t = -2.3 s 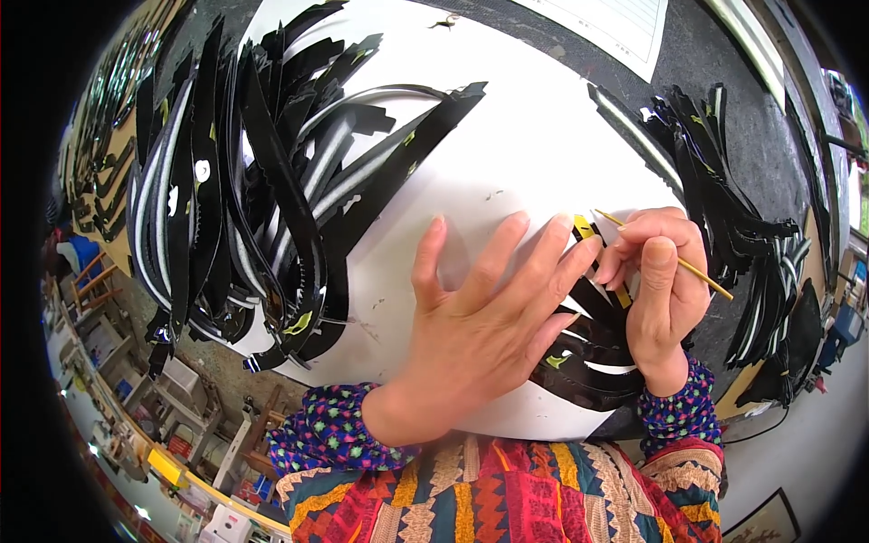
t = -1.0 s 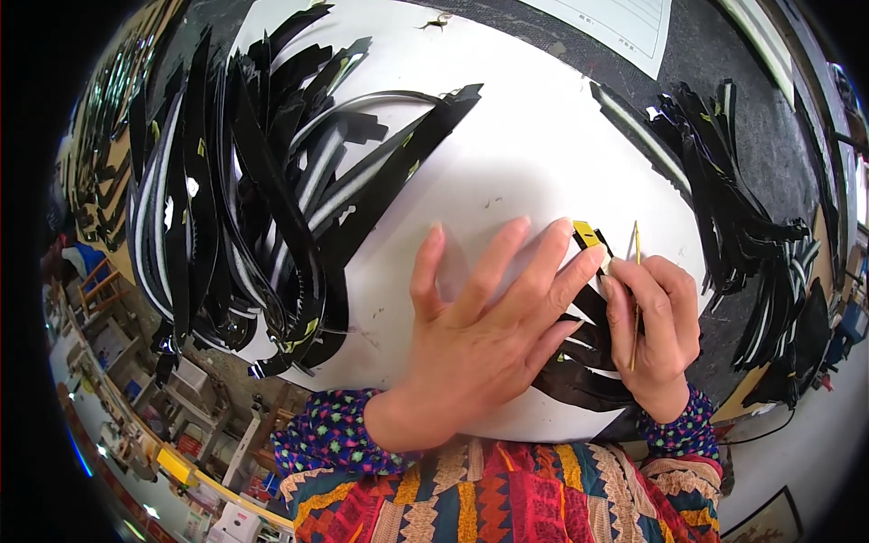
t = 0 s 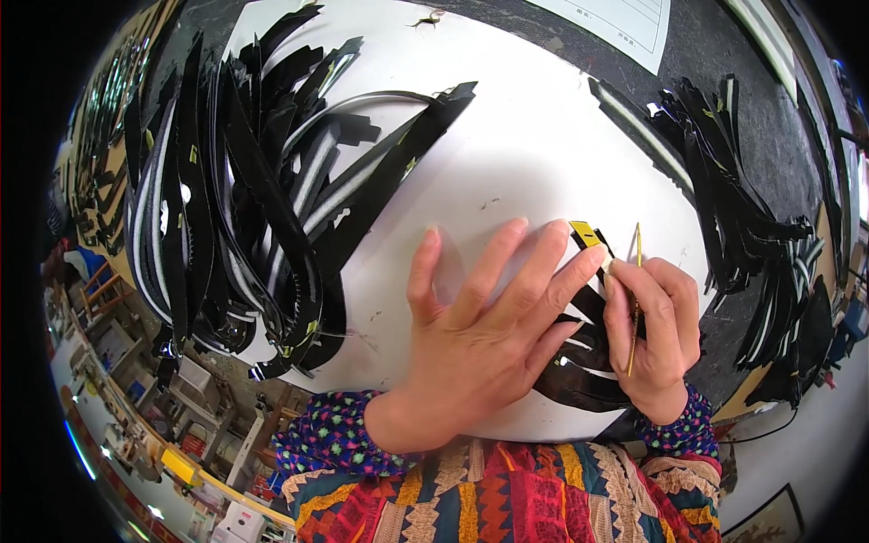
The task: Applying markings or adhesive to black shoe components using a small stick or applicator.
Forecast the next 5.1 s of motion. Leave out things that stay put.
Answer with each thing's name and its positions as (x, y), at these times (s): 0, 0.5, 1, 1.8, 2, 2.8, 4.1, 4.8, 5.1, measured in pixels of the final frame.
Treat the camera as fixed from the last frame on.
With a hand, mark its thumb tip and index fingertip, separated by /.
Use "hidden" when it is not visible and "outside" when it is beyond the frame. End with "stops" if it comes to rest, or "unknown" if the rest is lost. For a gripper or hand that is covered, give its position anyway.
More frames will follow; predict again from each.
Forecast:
thin gold marking pen: (635, 299) (635, 298) (635, 299) (673, 247) (667, 253) (674, 256) (660, 327) (626, 339) (632, 338)
yellow-tipped template strip: (599, 254) (600, 253) (601, 252) (602, 259) (602, 259) (602, 259) (613, 256) (586, 286) (587, 286)
right hand: (610, 280)/(625, 260) (610, 280)/(625, 260) (609, 280)/(624, 260) (638, 238)/(616, 224) (627, 242)/(609, 228) (642, 244)/(620, 232) (636, 289)/(649, 287) (609, 310)/(615, 303) (614, 311)/(620, 304)

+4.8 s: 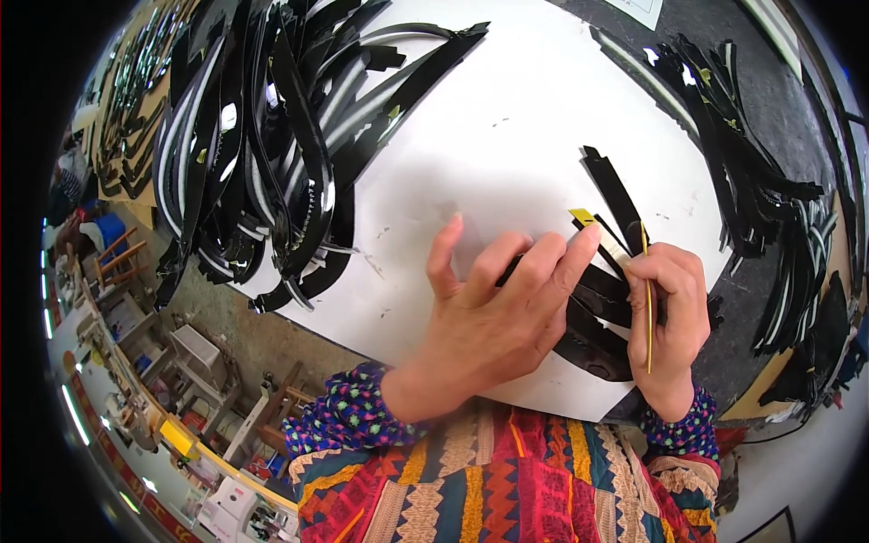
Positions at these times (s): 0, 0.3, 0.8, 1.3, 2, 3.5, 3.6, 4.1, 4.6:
thin gold marking pen: (648, 299) (654, 299) (654, 299) (654, 305) (635, 279) (632, 253) (626, 262) (633, 229) (631, 236)
yellow-tipped template strip: (607, 240) (609, 241) (611, 242) (615, 244) (591, 214) (588, 214) (586, 205) (575, 179) (581, 165)
black glossy shoe strip: (614, 265) (614, 265) (614, 265) (614, 265) (614, 265) (614, 265) (614, 265) (576, 200) (575, 200)
left hand: (539, 288)/(585, 238) (543, 289)/(587, 239) (544, 291)/(588, 239) (544, 287)/(589, 236) (524, 263)/(577, 220) (539, 267)/(585, 223) (538, 261)/(580, 220) (502, 282)/(516, 250) unknown
right hand: (630, 270)/(637, 257) (635, 272)/(642, 259) (638, 271)/(645, 259) (637, 275)/(647, 261) (623, 257)/(627, 235) (613, 234)/(617, 212) (609, 238)/(610, 219) (607, 216)/(613, 201) (612, 215)/(613, 201)

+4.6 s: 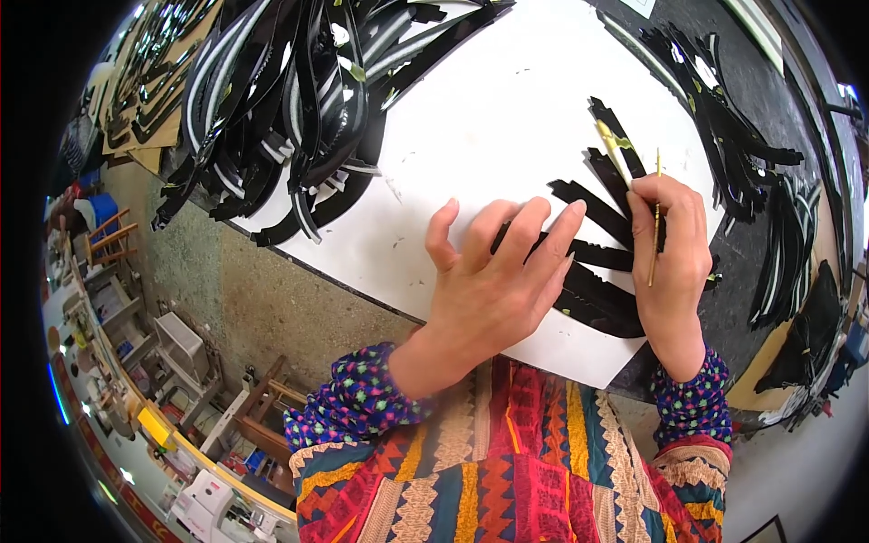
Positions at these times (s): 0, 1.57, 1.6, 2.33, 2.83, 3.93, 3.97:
thin gold marking pen: (657, 220) (622, 231) stops
yellow-tipped template strip: (615, 152) (580, 223) stops
right hand: (638, 201)/(643, 186) (614, 261)/(603, 239) stops

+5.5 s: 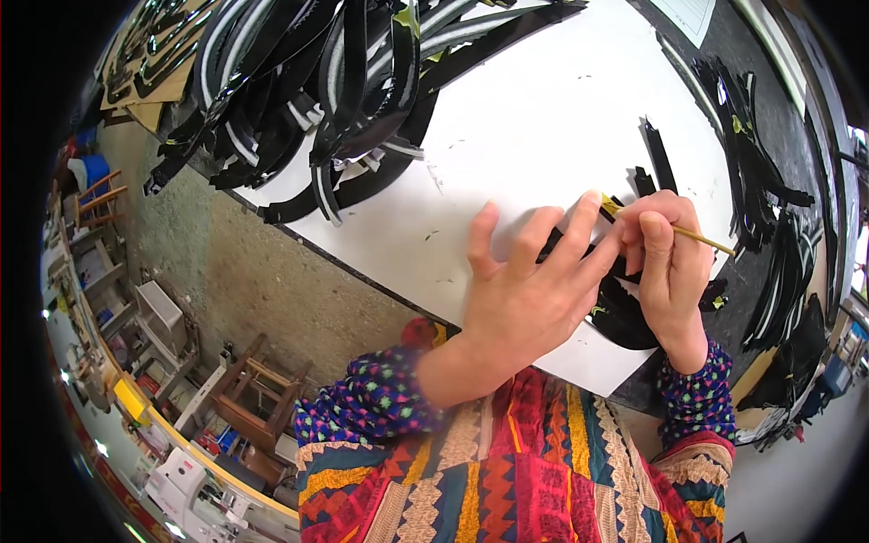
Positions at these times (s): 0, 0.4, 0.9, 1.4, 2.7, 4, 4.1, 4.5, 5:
thin gold marking pen: (675, 228) (677, 226) (695, 237) (651, 249) (682, 304) (630, 271) (620, 274) (610, 273) (612, 274)
yellow-tipped template strip: (614, 210) (614, 210) (614, 210) (618, 202) (677, 254) (577, 228) (571, 230) stops
black glossy shoe strip: (618, 269) (618, 269) (618, 269) (618, 269) (616, 263) (574, 244) (570, 243) (582, 255) (582, 255)
left hand: (583, 269)/(603, 233) (579, 267)/(608, 238) (577, 262)/(610, 227) (560, 281)/(567, 248) (530, 229)/(554, 207) (533, 287)/(557, 255) (534, 287)/(550, 250) (542, 290)/(540, 249) (541, 287)/(542, 265)
right hand: (643, 212)/(625, 208) (645, 212)/(631, 206) (658, 218)/(646, 210) (640, 226)/(645, 213) (679, 277)/(685, 268) (603, 253)/(611, 235) (595, 253)/(601, 236) (591, 253)/(594, 235) (590, 257)/(593, 235)

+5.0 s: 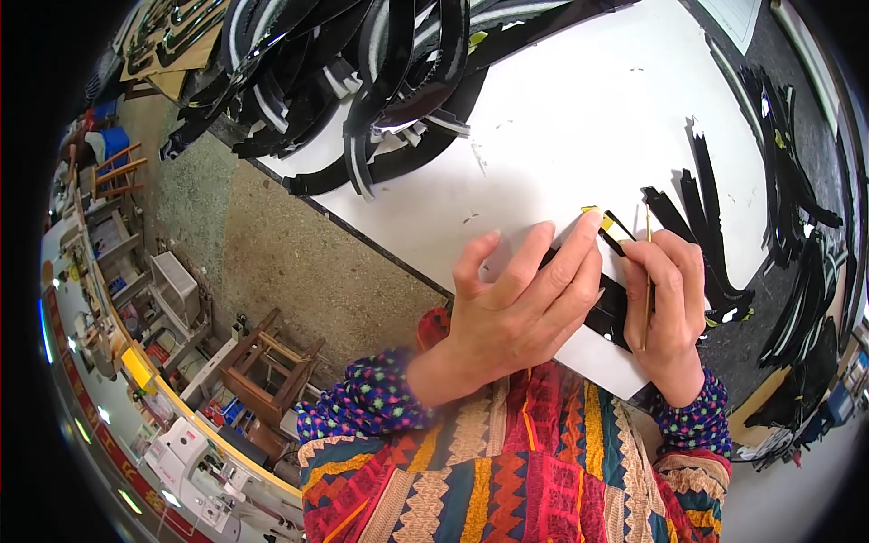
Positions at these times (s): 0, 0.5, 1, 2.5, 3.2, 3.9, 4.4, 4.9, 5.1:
thin gold marking pen: (649, 278) (645, 278) hidden (659, 296) (657, 295) (664, 301) stops
yellow-tipped template strip: (612, 228) (611, 228) hidden (617, 238) (619, 239) (624, 240) stops
left hand: (577, 285)/(580, 262) (581, 292)/(593, 239) (582, 293)/(593, 238) (579, 286)/(593, 242) (574, 281)/(603, 245) (583, 280)/(607, 244) unknown

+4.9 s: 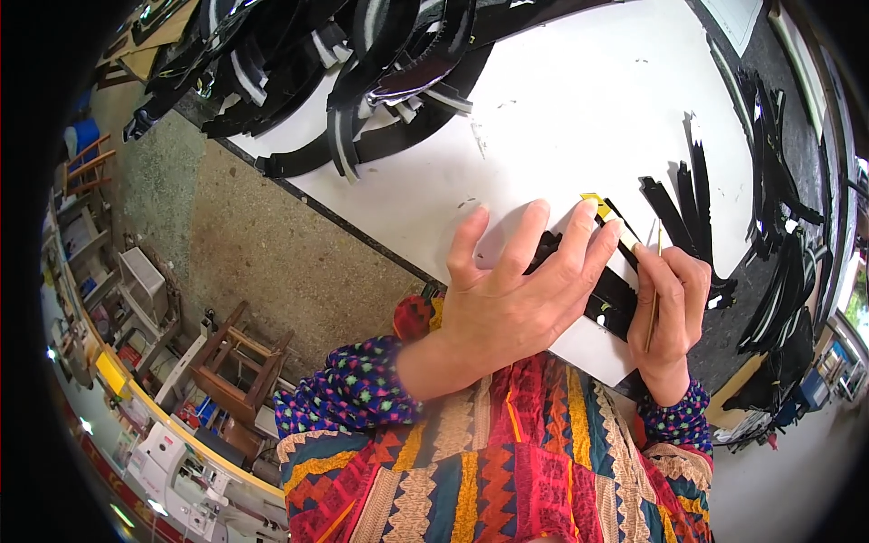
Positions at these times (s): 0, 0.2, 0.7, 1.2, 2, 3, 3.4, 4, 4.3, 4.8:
thin gold marking pen: (656, 289) (656, 290) (654, 287) (652, 286) (687, 243) (677, 237) (656, 253) (667, 235) (671, 237) (699, 249)
yellow-tipped template strip: (618, 224) (618, 223) (615, 223) (615, 224) (614, 216) (614, 216) (618, 195) (638, 170) (634, 180) (668, 184)
black glossy shoe strip: (625, 250) (625, 250) (625, 250) (625, 250) (625, 250) (625, 250) (621, 214) (638, 186) (669, 208) (669, 208)
black glossy shoe strip: (615, 291) (615, 291) (615, 291) (615, 291) (615, 291) (615, 291) (615, 291) (627, 280) (652, 290) (654, 265)
left hand: (573, 268)/(599, 231) (572, 268)/(598, 231) (572, 267)/(598, 231) (572, 268)/(596, 230) (572, 262)/(595, 228) (574, 261)/(599, 230) (578, 251)/(601, 205) (564, 232)/(575, 221) (590, 236)/(602, 237) (582, 229)/(599, 208)

